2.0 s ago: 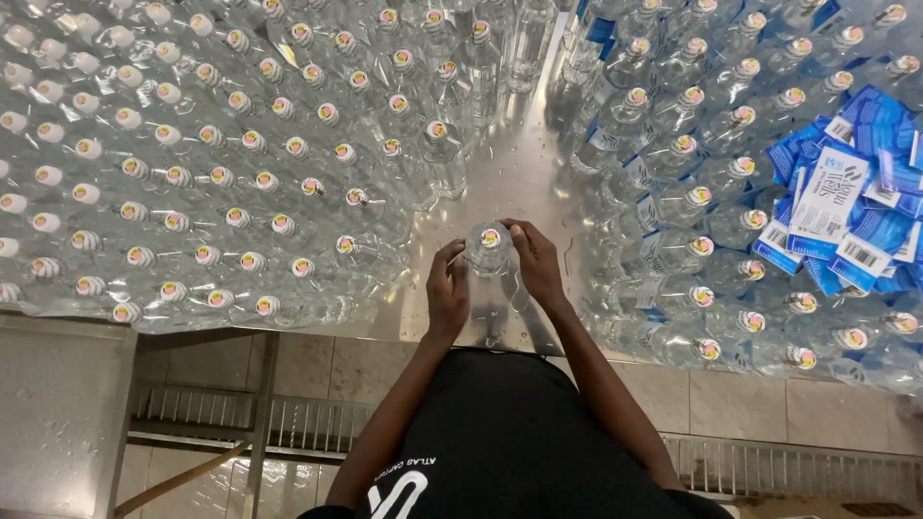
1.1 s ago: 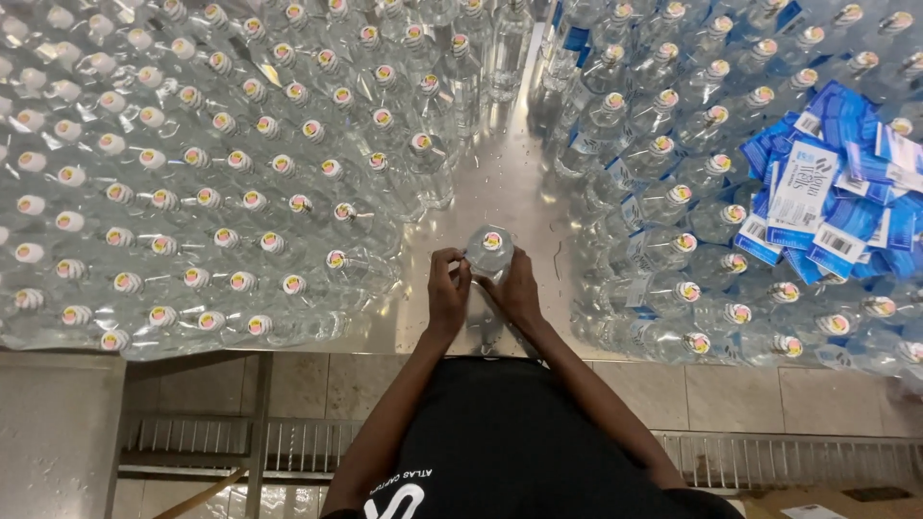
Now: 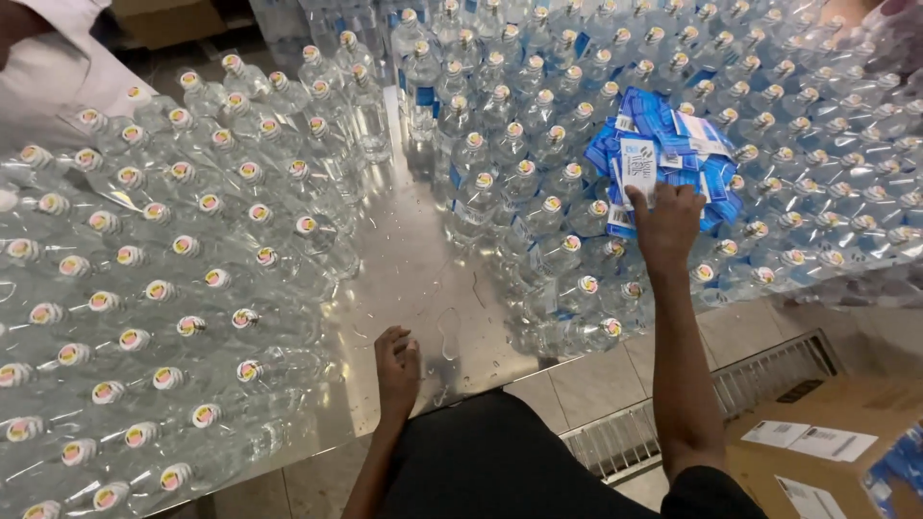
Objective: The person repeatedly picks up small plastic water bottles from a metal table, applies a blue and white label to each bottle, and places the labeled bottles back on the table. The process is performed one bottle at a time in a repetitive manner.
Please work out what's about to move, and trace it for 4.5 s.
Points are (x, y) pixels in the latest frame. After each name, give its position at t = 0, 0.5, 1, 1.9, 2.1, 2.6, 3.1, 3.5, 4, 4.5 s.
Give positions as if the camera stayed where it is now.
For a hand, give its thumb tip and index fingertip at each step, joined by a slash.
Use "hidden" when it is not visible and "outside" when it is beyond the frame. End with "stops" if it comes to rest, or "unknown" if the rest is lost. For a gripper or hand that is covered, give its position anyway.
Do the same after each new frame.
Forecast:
blue and white sleeve label: (637, 167) (641, 162) (668, 154) (386, 331) (399, 338) (373, 348) (369, 373) (378, 377) (375, 372) (355, 422)
left hand: (410, 341)/(408, 332) (418, 332)/(419, 322) (433, 310)/(441, 302) (374, 311)/(402, 334) (386, 305)/(406, 337) (344, 321)/(368, 332) (350, 361)/(344, 340) (342, 361)/(369, 360) (344, 364)/(349, 387) (334, 398)/(340, 418)
right hand: (627, 191)/(657, 194) (631, 180)/(666, 175) (667, 165)/(674, 170) (391, 301)/(404, 307) (383, 299)/(400, 307) (383, 349)/(390, 335) (376, 368)/(367, 355) (370, 356)/(374, 358) (385, 333)/(388, 349) (376, 188)/(380, 174)

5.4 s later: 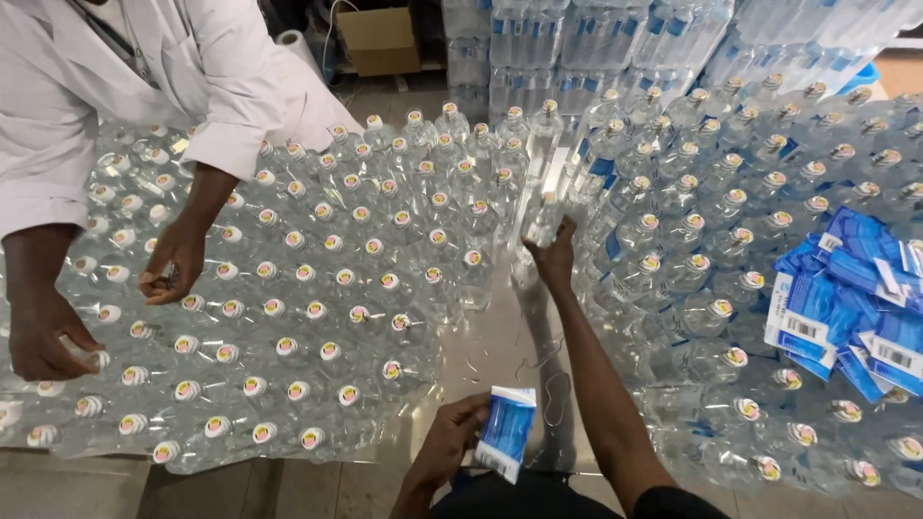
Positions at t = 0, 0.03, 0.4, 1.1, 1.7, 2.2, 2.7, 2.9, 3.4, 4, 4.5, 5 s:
clear plastic water bottle: (542, 226) (543, 233) (530, 340) (526, 361) stops
blue and white sleeve label: (505, 432) (505, 429) (510, 357) (525, 361) (523, 368) (522, 368) (521, 369) (522, 372) stops
left hand: (486, 409)/(502, 394) (486, 407)/(502, 390) (502, 370)/(501, 336) (533, 361)/(526, 336) (498, 350)/(509, 328) (498, 352)/(503, 332) (496, 352)/(501, 328) (497, 355)/(501, 330) (498, 341)/(504, 327) (506, 333)/(513, 324) (501, 362)/(505, 333) (500, 349)/(508, 333)
right hand: (520, 237)/(565, 215) (519, 247)/(565, 223) (504, 357)/(542, 318) (540, 380)/(551, 332) (536, 350)/(530, 329) (537, 351)/(530, 331) (540, 357)/(535, 331) (542, 356)/(538, 328) (542, 346)/(536, 324) (541, 350)/(533, 331) (537, 375)/(539, 336) (548, 360)/(545, 333)

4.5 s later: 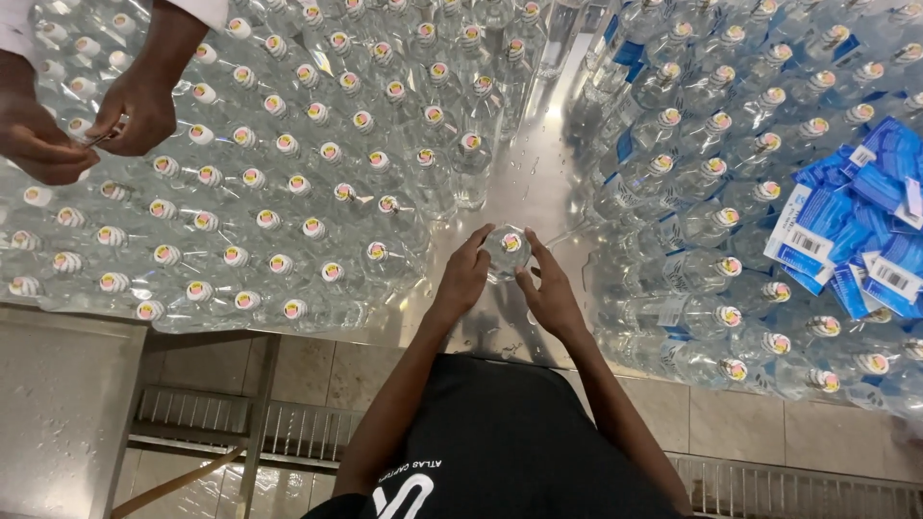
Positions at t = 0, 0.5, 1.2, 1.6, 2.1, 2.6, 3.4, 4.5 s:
left hand: (484, 252)/(492, 224) (485, 240)/(495, 225) (488, 231)/(499, 217) (490, 229)/(505, 227) (487, 245)/(497, 226) (490, 257)/(497, 230) (482, 256)/(488, 245) (491, 250)/(492, 246)
right hand: (520, 267)/(527, 229) (533, 254)/(534, 228) (532, 236)/(522, 226) (531, 233)/(521, 228) (529, 262)/(530, 235) (525, 270)/(533, 233) (542, 260)/(535, 258) (541, 257)/(543, 249)

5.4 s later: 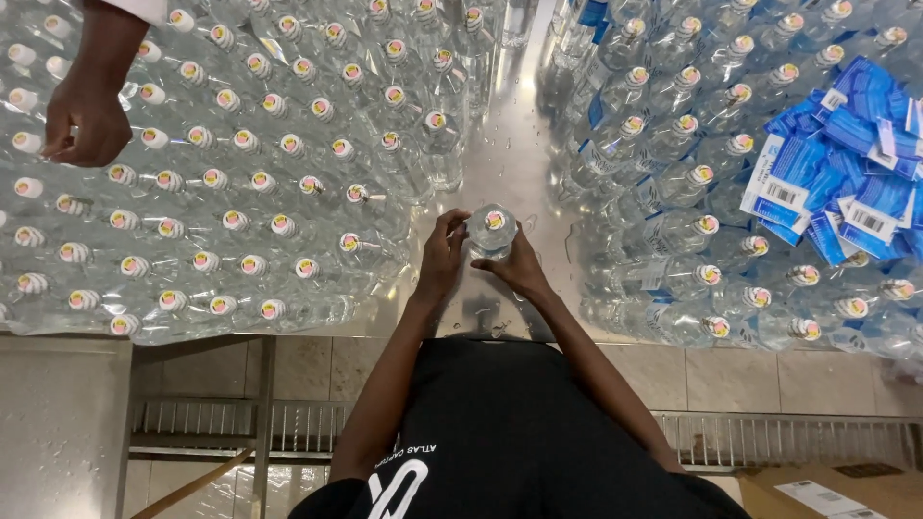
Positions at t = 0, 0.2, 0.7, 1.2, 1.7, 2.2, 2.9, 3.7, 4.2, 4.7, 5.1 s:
clear plastic water bottle: (492, 232) (489, 234) (491, 233) (599, 210) (622, 200) stops
blue and white sleeve label: (492, 247) (488, 248) (490, 247) (585, 213) (611, 207) stops
blue and white sleeve label: hidden hidden hidden hidden hidden (796, 216) (565, 246) (507, 252) (497, 260) (486, 280) (463, 277)
blue and white sleeve label: hidden hidden hidden hidden (772, 174) (780, 160) (739, 190) stops
left hand: (461, 224)/(465, 218) (460, 226)/(465, 223) (455, 226)/(462, 228) (510, 248)/(507, 226) (509, 267)/(507, 247) (513, 272)/(517, 257) (546, 217)/(559, 245) (479, 204)/(484, 247) (499, 234)/(503, 220) (472, 261)/(473, 270) (442, 272)/(443, 285)
right hand: (471, 264)/(501, 214) (464, 260)/(498, 220) (472, 258)/(501, 225) (569, 236)/(614, 222) (760, 226)/(760, 197) (776, 205)/(806, 206) (579, 221)/(594, 233) (507, 237)/(517, 228) (498, 254)/(506, 248) (488, 254)/(494, 251) (466, 239)/(465, 258)

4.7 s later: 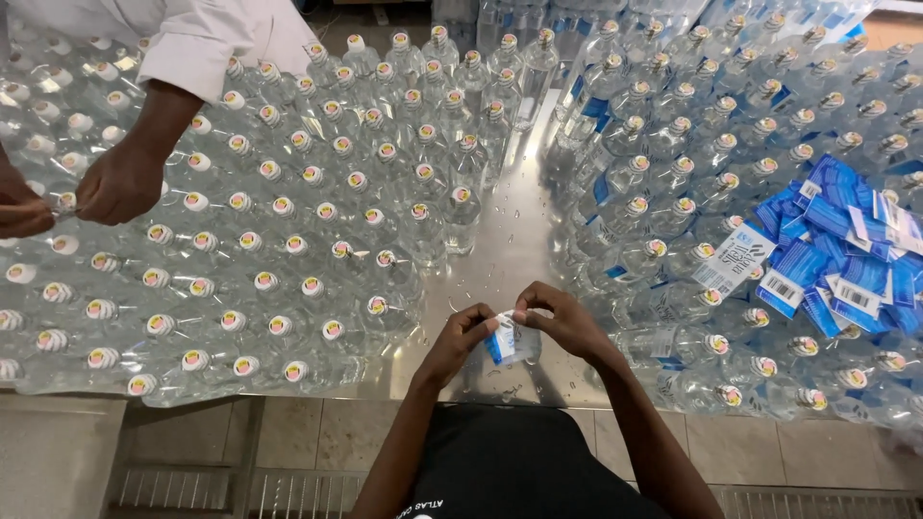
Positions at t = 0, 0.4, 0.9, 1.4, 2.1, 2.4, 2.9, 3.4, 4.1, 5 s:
clear plastic water bottle: (535, 76) (535, 76) (537, 75) (536, 167) (518, 298) (514, 301) (511, 304) (507, 303) (505, 302) (555, 309)
blue and white sleeve label: (511, 340) (490, 340) (464, 375) (469, 331) (520, 294) (515, 302) (509, 315) (506, 316) (504, 318) (540, 313)
left hand: (497, 322)/(496, 330) (471, 332)/(470, 345) (452, 361)/(467, 357) (474, 339)/(463, 307) (510, 297)/(514, 277) (509, 310)/(525, 281) (492, 294)/(502, 270) (488, 297)/(500, 274) (472, 300)/(481, 289) (507, 298)/(504, 294)
right hand: (513, 315)/(517, 312) (494, 301)/(490, 319) (519, 94)/(565, 54) (518, 169)/(567, 151) (501, 321)/(526, 278) (554, 303)/(547, 285) (532, 295)/(530, 277) (529, 305)/(524, 282) (536, 313)/(535, 284) (523, 323)/(569, 308)

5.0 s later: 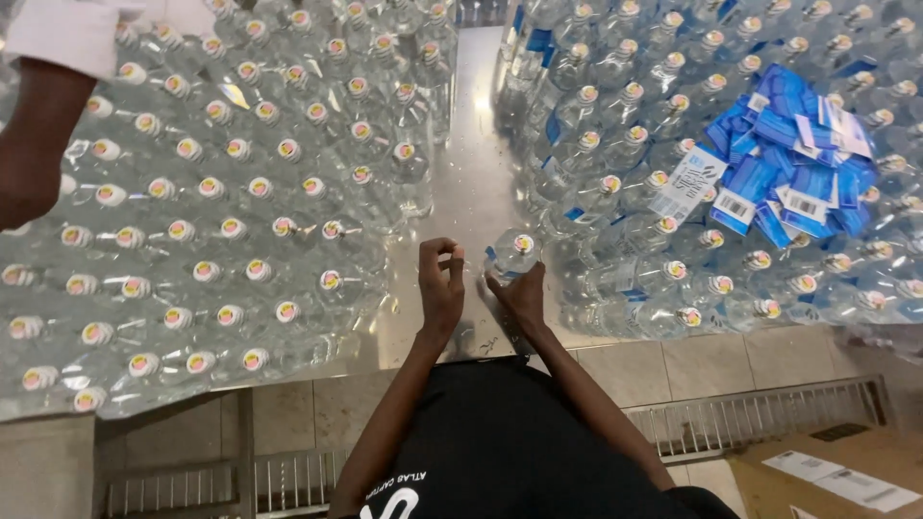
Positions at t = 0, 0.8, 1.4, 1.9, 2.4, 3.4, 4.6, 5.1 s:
clear plastic water bottle: (513, 255) (583, 244) (595, 242) (595, 242) (595, 242) (595, 242) hidden hidden
blue and white sleeve label: (500, 261) (569, 244) (580, 243) (580, 243) (580, 243) (580, 243) hidden hidden
blue and white sleeve label: (689, 183) (689, 183) (689, 183) (715, 169) (518, 258) (470, 284) (430, 315) (442, 311)
right hand: (481, 273)/(527, 252) (552, 251)/(571, 267) (715, 192)/(722, 185) (716, 155)/(732, 162) (540, 221)/(538, 232) (470, 290)/(485, 282) (432, 300)/(444, 300) (439, 307)/(455, 298)

